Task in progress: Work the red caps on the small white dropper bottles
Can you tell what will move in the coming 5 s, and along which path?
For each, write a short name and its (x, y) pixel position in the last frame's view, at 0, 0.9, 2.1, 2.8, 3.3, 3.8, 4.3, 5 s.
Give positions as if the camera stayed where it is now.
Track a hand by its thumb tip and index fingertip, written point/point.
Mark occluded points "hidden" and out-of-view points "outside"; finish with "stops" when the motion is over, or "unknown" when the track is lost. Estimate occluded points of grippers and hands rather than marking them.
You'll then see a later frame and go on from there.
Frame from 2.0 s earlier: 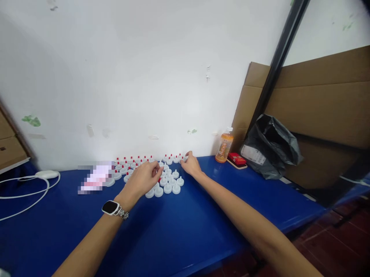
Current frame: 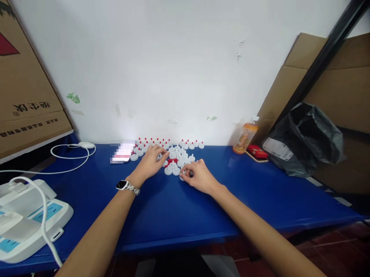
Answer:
white dropper top: (191, 146) (193, 147) (185, 154) (194, 153) (189, 175) (189, 175) (187, 171) (187, 171)
white dropper top: hidden hidden hidden hidden (192, 143) (192, 143) (194, 146) (187, 155)
small red cap: hidden hidden hidden hidden hidden hidden (192, 143) (181, 154)
left hand: (169, 154)/(168, 158) (178, 156)/(178, 156) (180, 151)/(177, 160) (169, 147)/(169, 154) (179, 163)/(179, 165) (182, 171)/(180, 172) (186, 159)/(184, 163) (179, 156)/(177, 159)
right hand: (182, 175)/(182, 176) (193, 145)/(192, 145) (184, 157)/(180, 151) (193, 153)/(190, 150) (192, 175)/(190, 175) (190, 173)/(187, 174) (192, 147)/(191, 147) (185, 156)/(182, 153)

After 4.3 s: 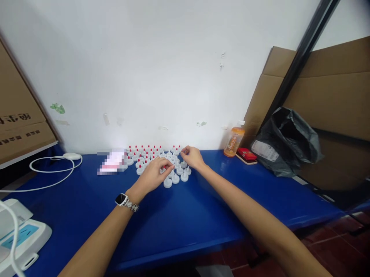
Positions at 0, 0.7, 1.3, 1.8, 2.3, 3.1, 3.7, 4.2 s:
white dropper top: (183, 153) (174, 162) (170, 163) (173, 167) (177, 165) (176, 177) (173, 180) (173, 181)
small red cap: (181, 149) (169, 162) hidden hidden hidden hidden hidden hidden
left hand: (173, 167)/(172, 171) (166, 164)/(165, 167) (165, 158)/(163, 171) (170, 165)/(168, 173) (158, 158)/(157, 161) (164, 170)/(164, 169) (162, 166)/(162, 168) (146, 178)/(147, 178)
right hand: (182, 154)/(181, 153) (173, 164)/(169, 161) (170, 165)/(165, 163) (171, 170)/(168, 163) (176, 165)/(175, 165) (174, 177)/(174, 177) (173, 174)/(173, 174) (170, 165)/(169, 165)

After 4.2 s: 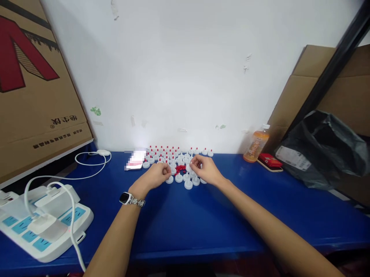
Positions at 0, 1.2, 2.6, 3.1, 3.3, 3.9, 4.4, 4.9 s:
white dropper top: (197, 152) (202, 153) (207, 158) (201, 162) hidden hidden hidden hidden
white dropper top: hidden (193, 150) (193, 150) (193, 150) (193, 150) (193, 147) (203, 170) (218, 160)
small red cap: hidden hidden (192, 147) (192, 147) (192, 147) (193, 144) (197, 168) hidden
left hand: (170, 176)/(171, 176) (191, 155)/(189, 160) (185, 157)/(182, 160) (186, 165)/(186, 165) (187, 165)/(187, 161) (184, 163)/(183, 166) (197, 171)/(190, 176) (179, 153)/(179, 163)
right hand: (193, 166)/(192, 166) (201, 154)/(200, 151) (207, 156)/(205, 155) (200, 159)/(199, 160) (199, 152)/(198, 154) (192, 147)/(192, 146) (197, 173)/(195, 170) (209, 162)/(207, 162)

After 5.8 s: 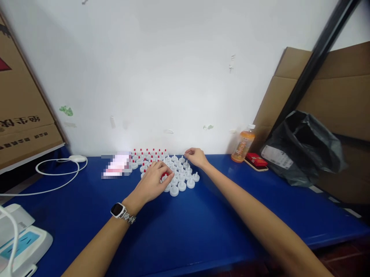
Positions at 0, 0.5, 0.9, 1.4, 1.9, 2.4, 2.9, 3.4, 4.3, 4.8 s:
white dropper top: hidden (204, 155) (199, 158) (177, 173) (192, 161) (181, 153) (179, 155) hidden hidden hidden
white dropper top: (196, 154) (196, 154) (196, 154) (196, 154) hidden hidden hidden (189, 149) (190, 167) (181, 179)
small red cap: (196, 151) (196, 151) (196, 151) (196, 151) hidden hidden hidden hidden (187, 165) (177, 176)
left hand: (172, 175)/(172, 177) (191, 170)/(190, 173) (180, 168)/(178, 174) (172, 173)/(171, 179) (167, 171)/(166, 171) (168, 175)/(168, 177) (171, 176)/(170, 180) (170, 173)/(170, 176) (181, 175)/(180, 174) (177, 177)/(175, 184)
right hand: (186, 156)/(185, 156) (200, 157)/(202, 152) (197, 157)/(197, 156) (174, 175)/(171, 173) (192, 160)/(190, 159) (182, 152)/(179, 152) (178, 155)/(177, 154) (187, 148)/(186, 149) (189, 169)/(186, 166) (179, 181)/(176, 179)

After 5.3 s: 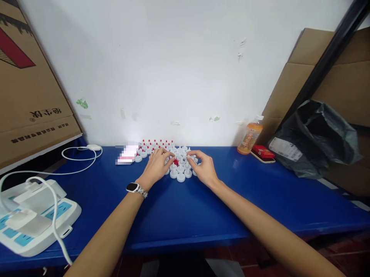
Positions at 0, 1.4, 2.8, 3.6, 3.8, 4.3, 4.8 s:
white dropper top: (190, 158) (174, 145) hidden hidden hidden hidden hidden
white dropper top: hidden hidden (179, 158) (185, 147) (177, 140) (173, 145) hidden
left hand: (174, 158)/(174, 157) (168, 160)/(167, 163) (176, 155)/(175, 164) (173, 164)/(172, 166) (171, 165)/(171, 167) (170, 164)/(170, 166) (165, 158)/(164, 163)
right hand: (189, 157)/(186, 155) (173, 142)/(174, 143) (178, 161)/(173, 155) (184, 145)/(183, 146) (177, 137)/(176, 138) (173, 144)/(172, 144) (168, 143)/(170, 145)

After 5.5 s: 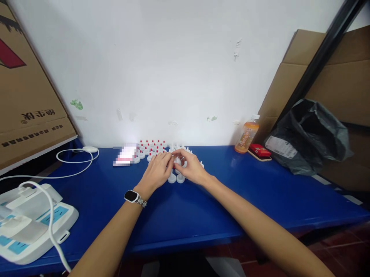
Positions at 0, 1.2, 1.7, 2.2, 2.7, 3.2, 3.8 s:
white dropper top: (177, 161) (189, 152) (170, 143) (168, 149) hidden hidden hidden
white dropper top: hidden hidden hidden hidden (165, 151) (175, 154) (186, 150)
left hand: (174, 159)/(173, 164) (170, 159)/(172, 158) (167, 167)/(168, 170) (164, 166)/(167, 165) (157, 159)/(158, 163) (166, 155)/(167, 158) (169, 155)/(168, 160)
right hand: (176, 164)/(171, 155) (187, 154)/(184, 152) (170, 141)/(169, 142) (168, 146)/(169, 148) (162, 153)/(165, 153) (175, 155)/(171, 153) (185, 151)/(183, 149)

